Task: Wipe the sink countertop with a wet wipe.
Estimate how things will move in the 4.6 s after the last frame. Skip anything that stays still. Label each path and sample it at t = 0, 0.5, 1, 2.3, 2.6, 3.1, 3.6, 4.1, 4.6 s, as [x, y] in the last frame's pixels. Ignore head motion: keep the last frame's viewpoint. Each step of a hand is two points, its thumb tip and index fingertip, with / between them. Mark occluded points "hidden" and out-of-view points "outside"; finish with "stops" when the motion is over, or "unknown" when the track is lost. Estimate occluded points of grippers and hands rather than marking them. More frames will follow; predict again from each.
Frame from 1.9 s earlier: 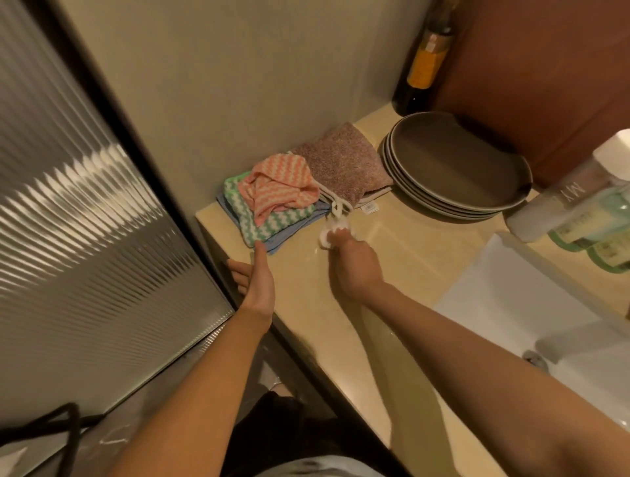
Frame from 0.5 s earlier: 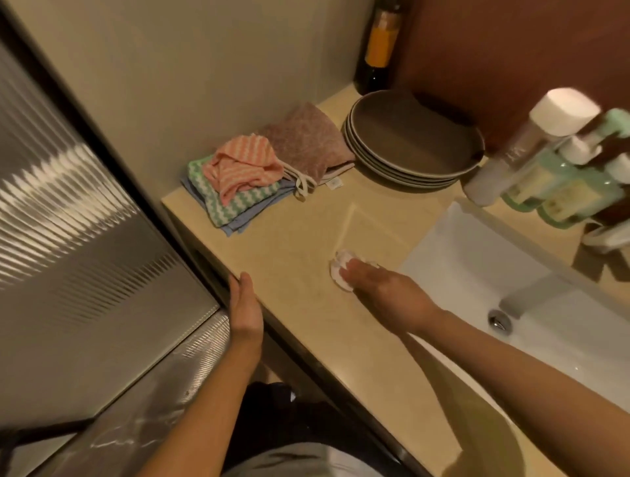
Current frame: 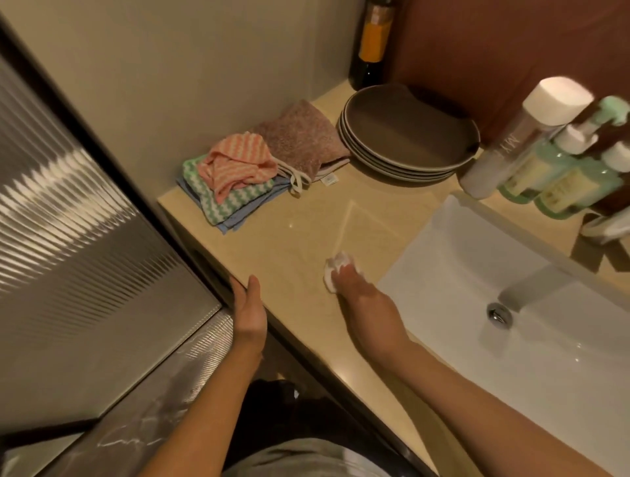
white wet wipe: [340, 271] [401, 242] [303, 323] [347, 231] [324, 209] [317, 311] [413, 325] [450, 432] [481, 385]
left hand: [251, 276]/[230, 275] [260, 276]/[229, 275] [258, 278]/[230, 275] [232, 275]/[209, 273] [223, 266]/[197, 260] [321, 251]/[336, 250] [350, 290]/[391, 300] [364, 300]/[385, 302] [410, 362]/[438, 349]
right hand: [347, 295]/[334, 262] [388, 260]/[384, 240] [323, 355]/[294, 324] [359, 246]/[346, 228] [327, 223]/[319, 216] [309, 345]/[305, 309] [395, 349]/[404, 319] outside/[446, 422] [456, 414]/[487, 372]

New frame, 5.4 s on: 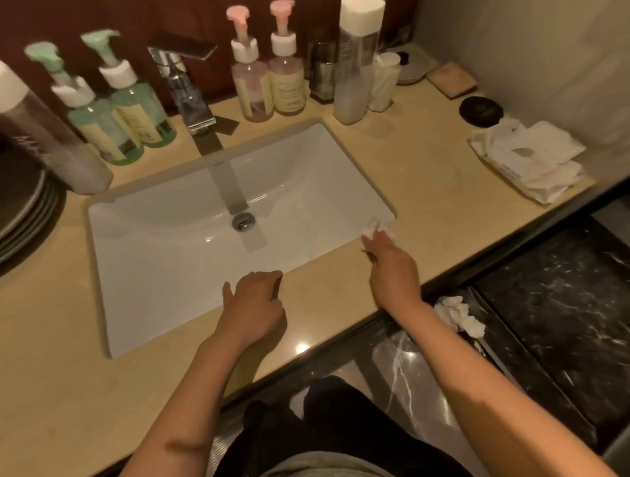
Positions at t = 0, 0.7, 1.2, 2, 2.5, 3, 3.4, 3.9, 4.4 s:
white wet wipe: [378, 233] [425, 264] [385, 229] [396, 140] [454, 198] [416, 227] [511, 207] [426, 237] [489, 167]
left hand: [269, 296]/[281, 266] [333, 266]/[344, 250] [358, 220]/[357, 210] [350, 215]/[345, 206] [376, 211]/[373, 205] [394, 227]/[392, 236] [403, 230]/[398, 234] [408, 226]/[401, 221] [409, 226]/[402, 218]
right hand: [382, 259]/[364, 231] [443, 298]/[418, 268] [398, 259]/[375, 234] [405, 155]/[386, 144] [471, 224]/[448, 202] [420, 260]/[403, 233] [530, 235]/[507, 206] [451, 268]/[419, 244] [493, 190]/[477, 175]

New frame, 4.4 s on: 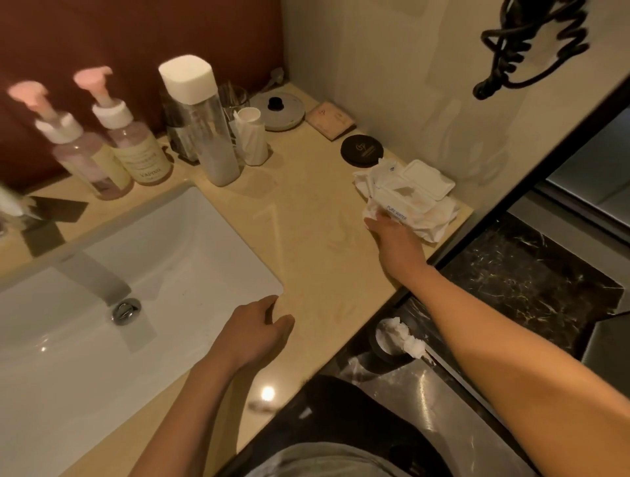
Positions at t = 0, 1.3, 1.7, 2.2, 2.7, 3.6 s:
white wet wipe: [375, 212] [293, 320] [272, 346] [357, 340] [444, 318] [452, 327]
left hand: [292, 306]/[289, 292] [299, 331]/[298, 301] [269, 338]/[285, 343] [362, 343]/[363, 311] [453, 304]/[458, 302] [436, 326]/[432, 326]
right hand: [383, 236]/[367, 220] [308, 303]/[288, 305] [280, 356]/[274, 325] [374, 336]/[344, 312] [459, 316]/[444, 305] [459, 332]/[457, 331]

